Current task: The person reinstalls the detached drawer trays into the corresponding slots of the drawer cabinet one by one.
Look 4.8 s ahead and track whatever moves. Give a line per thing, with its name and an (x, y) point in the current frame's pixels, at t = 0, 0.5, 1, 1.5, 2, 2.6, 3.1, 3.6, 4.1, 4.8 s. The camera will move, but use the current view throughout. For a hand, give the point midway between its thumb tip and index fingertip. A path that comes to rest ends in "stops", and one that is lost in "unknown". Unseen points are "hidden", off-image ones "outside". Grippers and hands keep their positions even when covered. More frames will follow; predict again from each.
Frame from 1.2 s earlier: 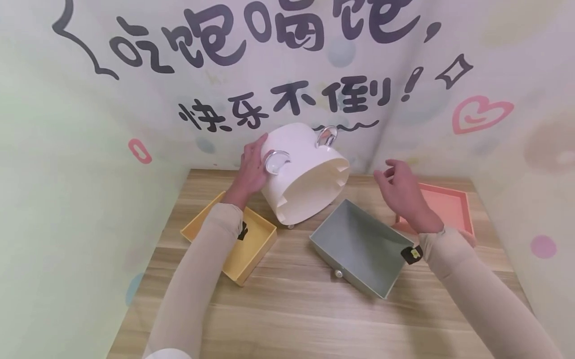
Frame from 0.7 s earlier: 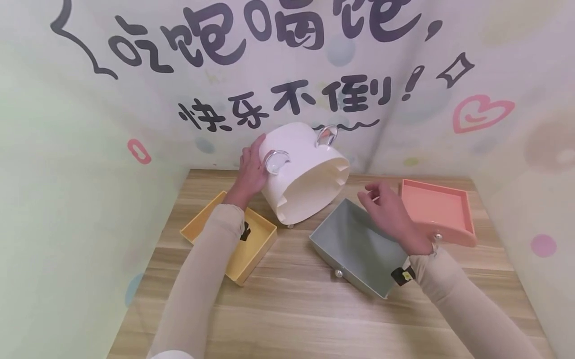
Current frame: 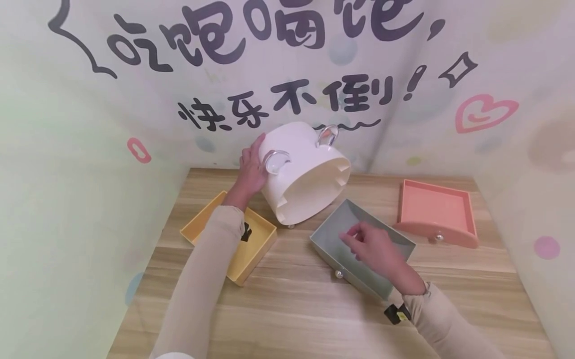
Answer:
gray drawer tray: (358, 248) (358, 248) (358, 248) (358, 248) (364, 243) (366, 235) (367, 234) (359, 234) stops
right hand: (343, 237) (329, 263) (331, 282) (335, 292) (335, 280) (341, 269) (343, 268) (348, 275) (346, 269) (351, 263)

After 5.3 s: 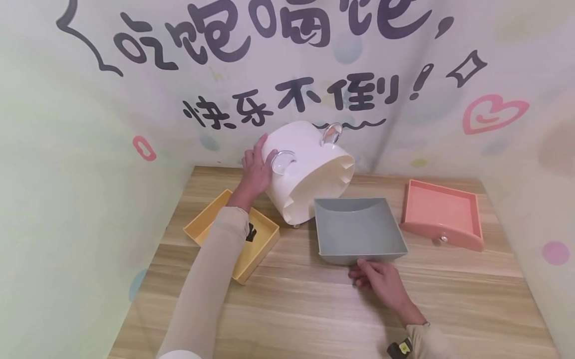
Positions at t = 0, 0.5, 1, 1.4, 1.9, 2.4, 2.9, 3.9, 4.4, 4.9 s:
gray drawer tray: (358, 231) (350, 230) (342, 229) (341, 226) (341, 226) (339, 224) (335, 220) (328, 211) (326, 208) (325, 206)
right hand: (354, 264) (351, 264) (350, 266) (351, 262) (353, 260) (354, 256) (350, 251) (340, 239) (335, 235) (334, 232)

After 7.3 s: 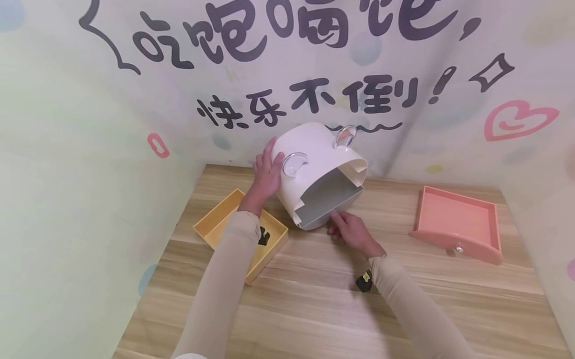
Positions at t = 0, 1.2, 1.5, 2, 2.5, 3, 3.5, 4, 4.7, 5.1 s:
left hand: (278, 144) (277, 144) (275, 145) (256, 159) (240, 174) (216, 186) (199, 215) (199, 237) (209, 248) (211, 250)
right hand: (330, 218) (329, 217) (341, 211) (361, 195) (379, 171) (368, 152) (359, 153) (359, 157) (359, 163) (353, 155)

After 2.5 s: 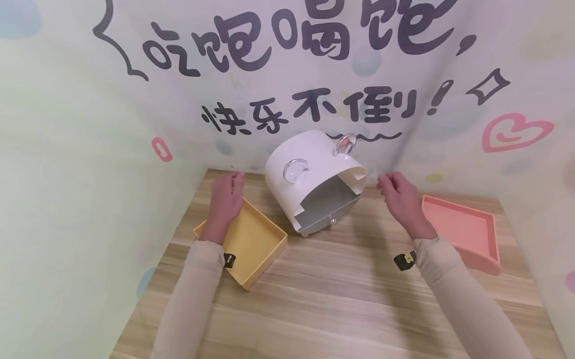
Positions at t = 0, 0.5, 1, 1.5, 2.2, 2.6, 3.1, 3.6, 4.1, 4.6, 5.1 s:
white drawer cabinet: (314, 176) (314, 176) (314, 176) (312, 176) (312, 174) (311, 174) (312, 173) (313, 173) (312, 175) (318, 175) (326, 177)
left hand: (242, 179) (218, 190) (201, 218) (200, 240) (209, 251) (211, 254) stops
right hand: (379, 178) (368, 160) (359, 161) (359, 164) (359, 171) (353, 162) (348, 148) (349, 153) (346, 150) (356, 157) (368, 166)

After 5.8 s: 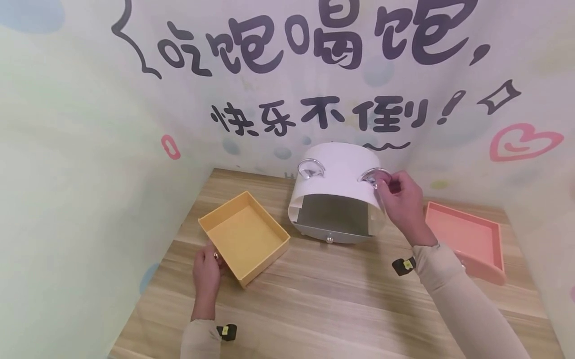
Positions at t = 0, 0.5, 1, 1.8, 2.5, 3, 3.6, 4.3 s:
white drawer cabinet: (337, 186) (341, 186) (346, 187) (347, 187) (346, 186) (347, 187) (351, 192) (350, 192)
yellow drawer tray: (244, 237) (246, 237) (246, 231) (256, 231) (259, 232) (262, 232) (271, 232) (280, 228)
left hand: (212, 245) (218, 246) (220, 245) (225, 243) (227, 243) (231, 243) (239, 239) (247, 234)
right hand: (382, 182) (386, 187) (388, 191) (397, 164) (387, 163) (391, 169) (395, 180) (394, 183)

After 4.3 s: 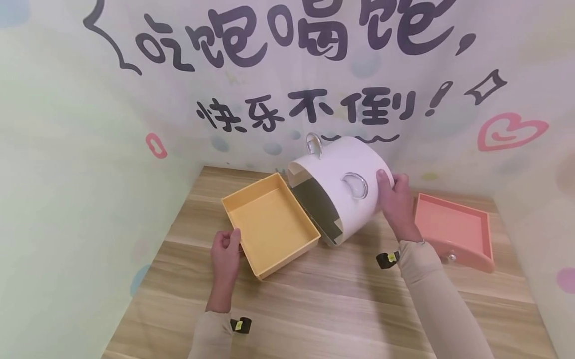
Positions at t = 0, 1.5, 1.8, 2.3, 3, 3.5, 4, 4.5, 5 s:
yellow drawer tray: (270, 225) (287, 225) (288, 225) (287, 226) (287, 224) (288, 224) stops
left hand: (237, 232) (253, 234) (254, 233) (253, 237) (255, 237) (256, 235) (257, 232) (256, 234) (261, 233)

